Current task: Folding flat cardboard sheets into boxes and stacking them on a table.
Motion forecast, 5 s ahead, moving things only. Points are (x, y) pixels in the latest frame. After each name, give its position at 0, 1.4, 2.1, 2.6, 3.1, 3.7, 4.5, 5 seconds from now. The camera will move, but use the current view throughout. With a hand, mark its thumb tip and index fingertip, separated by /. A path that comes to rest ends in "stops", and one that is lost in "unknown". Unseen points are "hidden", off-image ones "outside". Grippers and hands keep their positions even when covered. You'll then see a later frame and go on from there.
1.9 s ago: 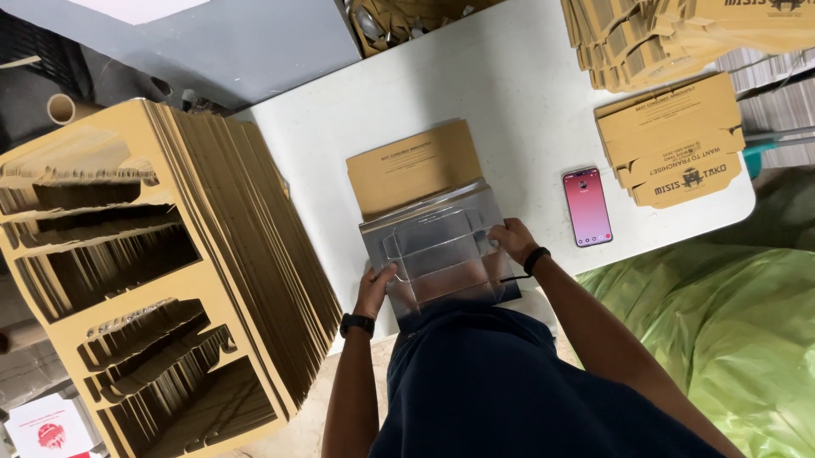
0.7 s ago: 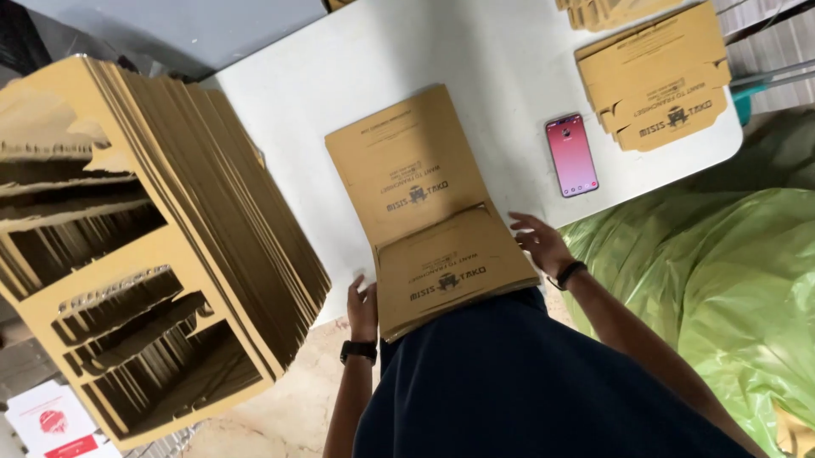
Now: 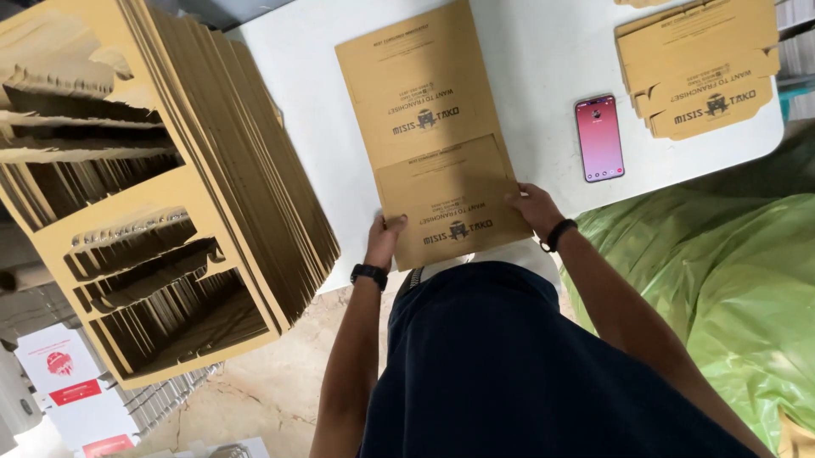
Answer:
left hand: (411, 214)/(399, 208) (419, 241)/(406, 247) (422, 233)/(411, 244) (419, 232)/(409, 241) (423, 240)/(406, 244) (401, 210)/(394, 235) (399, 223)/(392, 240) (399, 216)/(390, 239)
right hand: (499, 196)/(508, 184) (419, 252)/(432, 254) (421, 240)/(434, 245) (428, 242)/(432, 247) (428, 243)/(436, 248) (436, 246)/(441, 249) (391, 205)/(412, 207) (398, 232)/(416, 236)

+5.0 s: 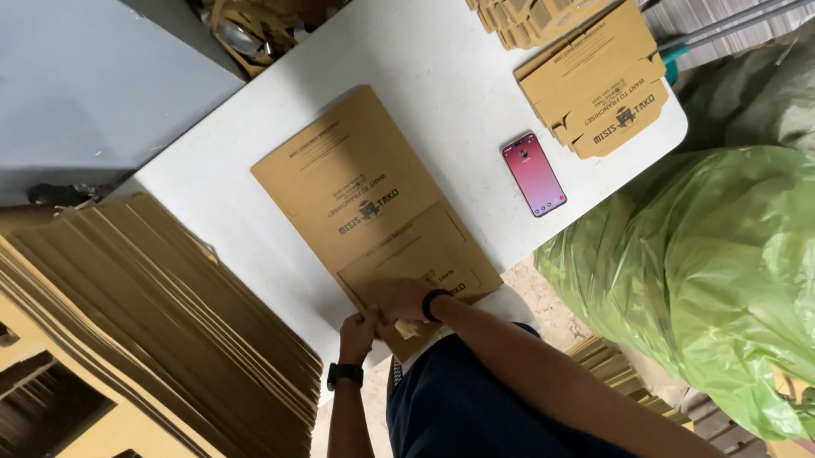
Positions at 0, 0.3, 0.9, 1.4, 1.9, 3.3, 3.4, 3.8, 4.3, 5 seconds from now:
left hand: (377, 304)/(376, 330) (380, 307)/(374, 336) (378, 315)/(373, 331) (379, 316)/(382, 330) (383, 312)/(382, 324) (370, 295)/(368, 304) (373, 299)/(366, 304) (384, 302)/(378, 310) (393, 305)/(366, 308) (408, 323)/(381, 315)
right hand: (381, 322)/(401, 320) (389, 320)/(403, 315) (378, 321)/(403, 311) (399, 314)/(408, 309) (399, 306)/(405, 307) (387, 311)/(401, 311) (392, 311)/(401, 313) (386, 302)/(397, 292) (402, 324)/(405, 303) (492, 251)/(498, 249)

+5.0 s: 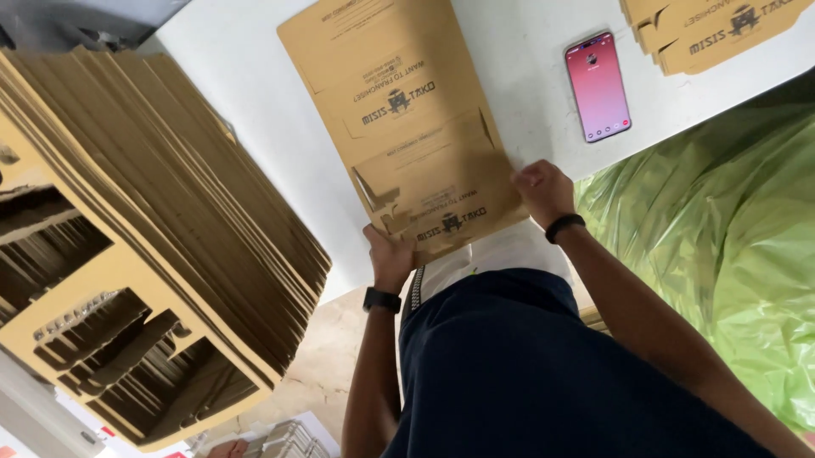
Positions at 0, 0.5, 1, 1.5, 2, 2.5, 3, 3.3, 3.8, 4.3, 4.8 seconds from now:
left hand: (409, 238)/(383, 226) (410, 235)/(358, 214) (479, 149)/(413, 114) (502, 190)/(441, 141) (504, 184)/(438, 139) (490, 215)/(446, 146) (495, 218)/(450, 145) (496, 212)/(452, 144) (495, 217)/(453, 145) (498, 193)/(432, 143) (482, 191)/(431, 139)
right hand: (515, 179)/(523, 179) (482, 192)/(489, 187) (482, 192)/(491, 194) (514, 196)/(517, 187) (500, 202)/(506, 197) (492, 207)/(497, 214) (485, 205)/(491, 211) (491, 205)/(490, 216) (503, 189)/(518, 187) (488, 179)/(503, 190) (489, 175)/(507, 188)

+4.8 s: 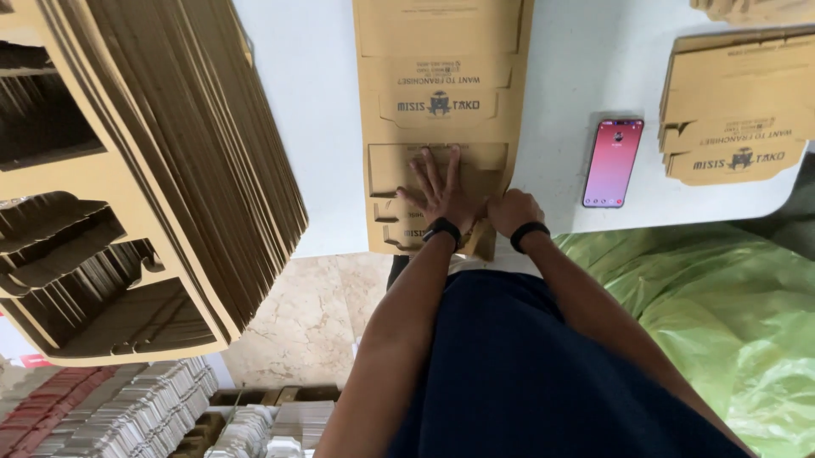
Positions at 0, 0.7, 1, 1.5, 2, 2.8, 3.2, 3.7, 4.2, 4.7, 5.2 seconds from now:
large brown die-cut cardboard sheet: (439, 123) (439, 121) (435, 121) (432, 121) (434, 121) (440, 130) (442, 127) (449, 138) (453, 132) (576, 120) outside
small printed cardboard box blank: (436, 195) (437, 193) (435, 191) (435, 192) (436, 190) (438, 192) (439, 188) (617, 290) (738, 108) (734, 114) (734, 114)
left hand: (479, 211)/(453, 144) (486, 205)/(455, 146) (483, 203)/(453, 145) (488, 205)/(451, 144) (481, 212)/(451, 144) (446, 252)/(438, 251) (450, 246)/(439, 240) (456, 230)/(449, 223) (453, 259)/(435, 268) (477, 238)/(486, 232) unknown
right hand: (491, 199)/(500, 215) (493, 199)/(508, 203) (493, 197)/(480, 215) (499, 183)/(484, 203) (504, 191)/(490, 194) (482, 256)/(502, 244) (450, 228)/(456, 224) (641, 314)/(654, 307) (752, 158)/(744, 157) (701, 194)/(692, 197) (537, 283)/(552, 196)

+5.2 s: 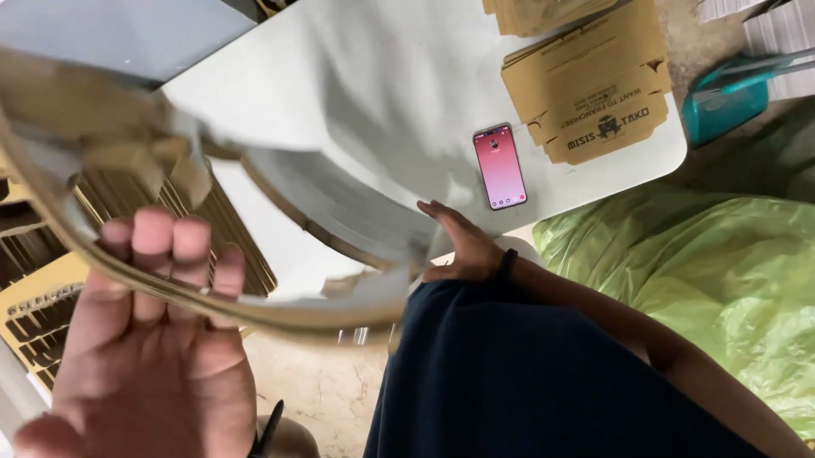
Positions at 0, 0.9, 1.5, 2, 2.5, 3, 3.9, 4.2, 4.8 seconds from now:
large brown die-cut cardboard sheet: (255, 223) (354, 178) (370, 178) (370, 170) (376, 173) (373, 172) stops
left hand: (17, 441)/(131, 233) (272, 118)/(286, 124) (348, 268)/(354, 270) (344, 265)/(335, 252) (360, 257)/(350, 261) (353, 259)/(345, 261) (350, 255)/(344, 263) (350, 255)/(344, 262) (357, 258)/(349, 261)
right hand: (425, 280)/(422, 204) (420, 202)/(440, 197) (426, 202)/(441, 199) (428, 210)/(453, 195) (374, 259)/(386, 261) (360, 267)/(367, 272) (363, 261)/(368, 270) (349, 260)/(361, 270) (353, 253)/(363, 261)

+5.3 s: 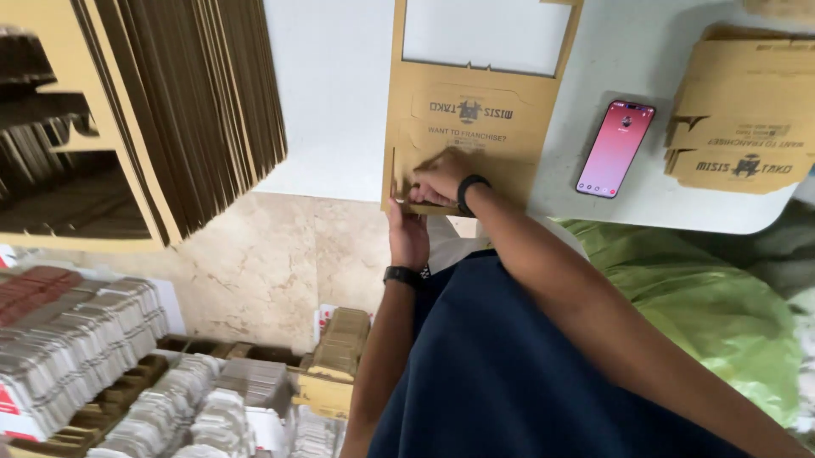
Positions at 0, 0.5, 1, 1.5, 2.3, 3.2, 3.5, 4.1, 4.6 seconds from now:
left hand: (386, 190)/(400, 176) (415, 196)/(428, 203) (373, 199)/(349, 201) (481, 202)/(530, 151) (454, 121)/(449, 90) (414, 101)/(397, 111) (416, 108)/(402, 122) (424, 104)/(404, 121) (390, 137)/(383, 89)
right hand: (409, 181)/(419, 200) (442, 201)/(461, 211) (499, 158)/(503, 173) (500, 212)/(514, 216) (503, 216)/(505, 223) (417, 111)/(423, 140) (419, 129)/(432, 145) (427, 122)/(425, 141) (415, 113)/(423, 137)

